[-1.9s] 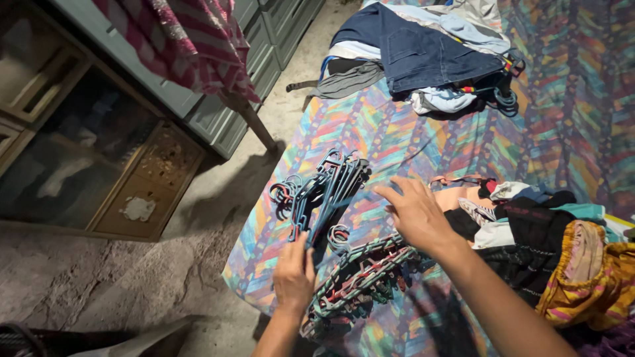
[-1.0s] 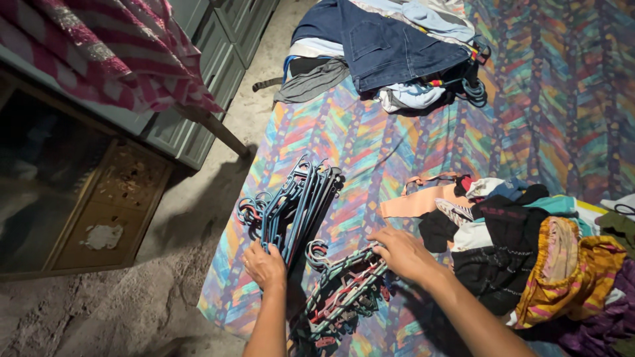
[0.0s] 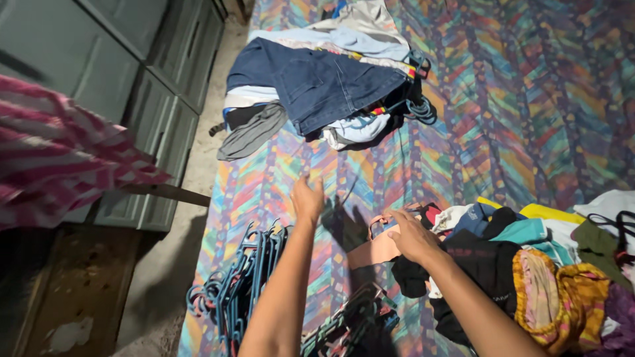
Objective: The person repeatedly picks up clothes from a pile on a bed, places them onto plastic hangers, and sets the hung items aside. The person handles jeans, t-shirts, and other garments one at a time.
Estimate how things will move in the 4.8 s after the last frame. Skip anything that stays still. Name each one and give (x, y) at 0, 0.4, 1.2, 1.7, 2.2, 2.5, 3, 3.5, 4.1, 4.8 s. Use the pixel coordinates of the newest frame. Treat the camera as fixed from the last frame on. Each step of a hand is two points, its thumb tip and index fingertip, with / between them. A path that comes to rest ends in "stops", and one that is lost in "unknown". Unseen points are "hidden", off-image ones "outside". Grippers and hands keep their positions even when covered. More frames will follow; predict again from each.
dark blue jeans: (316, 84) (316, 84) (330, 91) (293, 157) (288, 206) (304, 213) (301, 196) (390, 214) (440, 42) (625, 283)
left hand: (319, 178)/(307, 174) (318, 146)/(304, 145) (318, 125)/(317, 136) (348, 231)/(346, 232) outside outside (390, 313)/(374, 300) (279, 253)/(314, 232) outside outside
right hand: (392, 235)/(391, 212) (387, 232)/(390, 208) (383, 230)/(392, 213) (416, 207)/(382, 214) (395, 301)/(373, 303) (392, 340)/(392, 305) (402, 331)/(395, 289) outside/(594, 344) outside outside

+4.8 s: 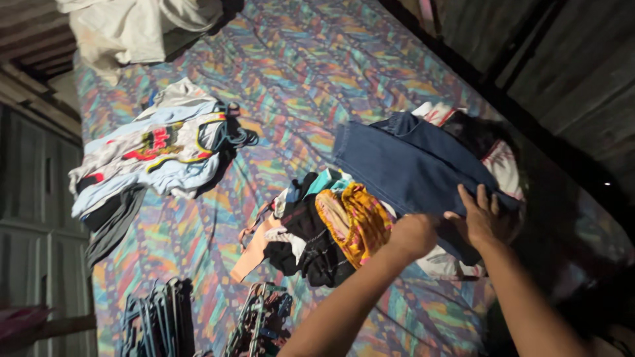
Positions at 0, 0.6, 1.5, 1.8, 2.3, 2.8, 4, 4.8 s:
dark blue jeans: (422, 169) (329, 258) stops
white printed sleeveless jersey: (154, 147) (154, 147) (154, 147) (154, 147) (154, 147) (148, 143) (195, 297) (199, 306)
blue plastic hanger: hidden hidden (223, 126) (223, 126) (223, 126) (205, 159) (292, 255) (273, 264)
left hand: (431, 229)/(434, 227) (339, 234)/(340, 230) (221, 231)/(224, 226) (216, 202)/(211, 193) (215, 168)/(206, 155) (222, 193)/(218, 190) outside outside
right hand: (444, 214)/(461, 185) (357, 204)/(361, 180) (245, 221)/(244, 204) (256, 221)/(254, 203) (266, 219)/(261, 205) (249, 206)/(255, 196) (295, 276)/(300, 281) (264, 281)/(267, 284)

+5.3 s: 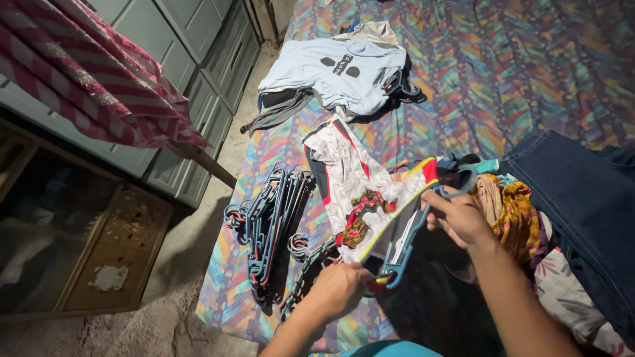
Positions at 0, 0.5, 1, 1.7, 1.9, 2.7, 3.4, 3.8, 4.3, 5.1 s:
white printed sleeveless jersey: (362, 198) (366, 195) (350, 181) (348, 174) (347, 174) (339, 144) (597, 232) (536, 183) stops
blue plastic hanger: (417, 220) (427, 210) (430, 250) (450, 271) (454, 269) (462, 287) (514, 268) (452, 257) (354, 249) (251, 218)
left hand: (363, 286)/(371, 282) (380, 294)/(381, 292) (374, 235)/(380, 211) (372, 206)/(375, 205) (384, 207)/(383, 206) (398, 102)/(394, 103) (626, 258)/outside (420, 233)/(412, 201) (311, 275)/(308, 262) (244, 254)/(237, 254)
right hand: (428, 194)/(425, 198) (443, 190)/(438, 191) (422, 233)/(420, 239) (436, 256)/(442, 264) (439, 251)/(442, 254) (471, 283)/(470, 286) (529, 281)/(525, 283) (459, 243)/(447, 244) (347, 239)/(356, 247) (307, 234)/(302, 231)

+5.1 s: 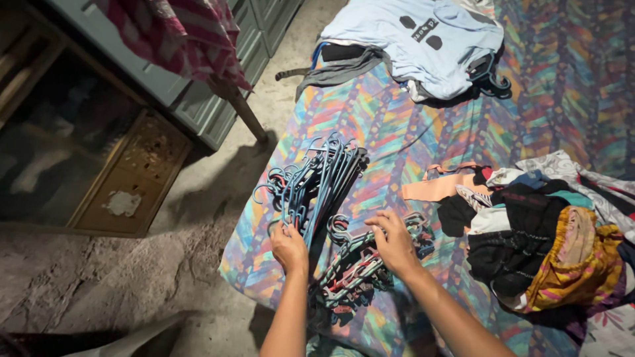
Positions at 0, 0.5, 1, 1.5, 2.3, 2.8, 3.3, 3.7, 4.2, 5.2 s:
light blue t-shirt: (419, 38) (419, 38) (419, 38) (419, 38) (419, 38) (432, 47) (451, 105) (483, 200) (445, 251) (454, 257)
blue plastic hanger: (308, 188) (312, 185) (317, 189) (325, 186) hidden hidden hidden hidden hidden hidden
blue plastic hanger: hidden hidden hidden (492, 73) (492, 73) (499, 70) (507, 125) (568, 184) (481, 261) (524, 296)
left hand: (291, 225)/(282, 222) (296, 221)/(285, 218) (316, 209)/(304, 199) (409, 168)/(404, 159) (441, 111)/(437, 115) (449, 95)/(450, 103) (479, 191)/(473, 199) (534, 290)/(523, 290) (477, 356)/(465, 346) outside
right hand: (375, 228)/(369, 222) (382, 231)/(377, 226) (410, 229)/(404, 224) (488, 197)/(484, 191) (490, 166)/(493, 157) (488, 160)/(489, 155) (501, 164)/(486, 162) (558, 190)/(538, 187) (493, 271)/(488, 277) (515, 287)/(512, 289)

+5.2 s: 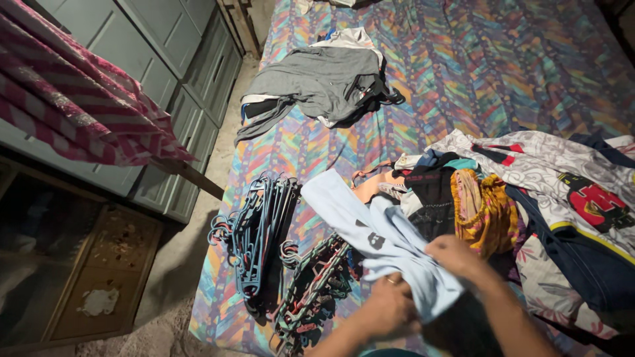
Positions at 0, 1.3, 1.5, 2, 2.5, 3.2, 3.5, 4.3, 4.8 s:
light blue t-shirt: (387, 243) (348, 234) (340, 229) (342, 222) (342, 222) (342, 222) (345, 222) (498, 91) (549, 211)
blue plastic hanger: (427, 253) (439, 229) (457, 210) (373, 245) (242, 231) (247, 224) (249, 223) (245, 240) (245, 240)
left hand: (416, 331)/(412, 319) (343, 191)/(339, 188) (361, 189)/(350, 177) (329, 249)/(326, 237) (227, 265)/(219, 256) (231, 255)/(219, 253) (237, 256)/(227, 254) (297, 233)/(289, 221) (389, 251)/(387, 238)
right hand: (427, 249)/(430, 252) (496, 261)/(490, 258) (490, 236)/(478, 236) (422, 239)/(418, 243) (334, 209)/(337, 197) (319, 242)/(320, 228) (318, 239)/(334, 210) (567, 137)/(562, 113) (623, 332)/(612, 313)

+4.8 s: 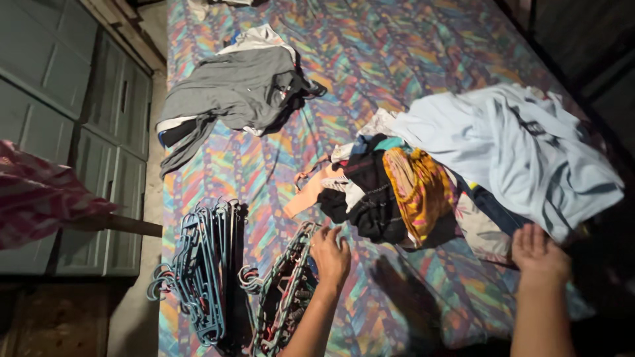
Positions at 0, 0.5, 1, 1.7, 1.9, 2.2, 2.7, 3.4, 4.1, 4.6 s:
gray shirt: (238, 87) (238, 87) (238, 87) (238, 87) (238, 87) (235, 77) (233, 76) (254, 146) (344, 179) (337, 178)
black plastic hanger: (296, 85) (296, 85) (296, 85) (296, 85) (296, 85) (296, 85) (285, 65) (316, 120) (429, 156) (419, 159)
white garment with red trim: (175, 123) (175, 123) (175, 123) (175, 123) (175, 123) (175, 123) (175, 123) (161, 78) (167, 99) (167, 99)
left hand: (342, 239)/(337, 227) (327, 264)/(325, 257) (288, 222)/(285, 217) (269, 129)/(266, 122) (272, 114)/(267, 105) (276, 99)/(273, 92) (268, 100)/(266, 93) (327, 180)/(318, 166) (400, 247)/(386, 234) (365, 248)/(363, 240)
right hand: (554, 241)/(542, 228) (450, 224)/(446, 218) (349, 175)/(348, 165) (342, 154)/(347, 137) (342, 156)/(347, 140) (339, 156)/(344, 140) (340, 160)/(345, 145) (351, 156)/(348, 148) (407, 185)/(404, 181) (392, 185)/(391, 184)

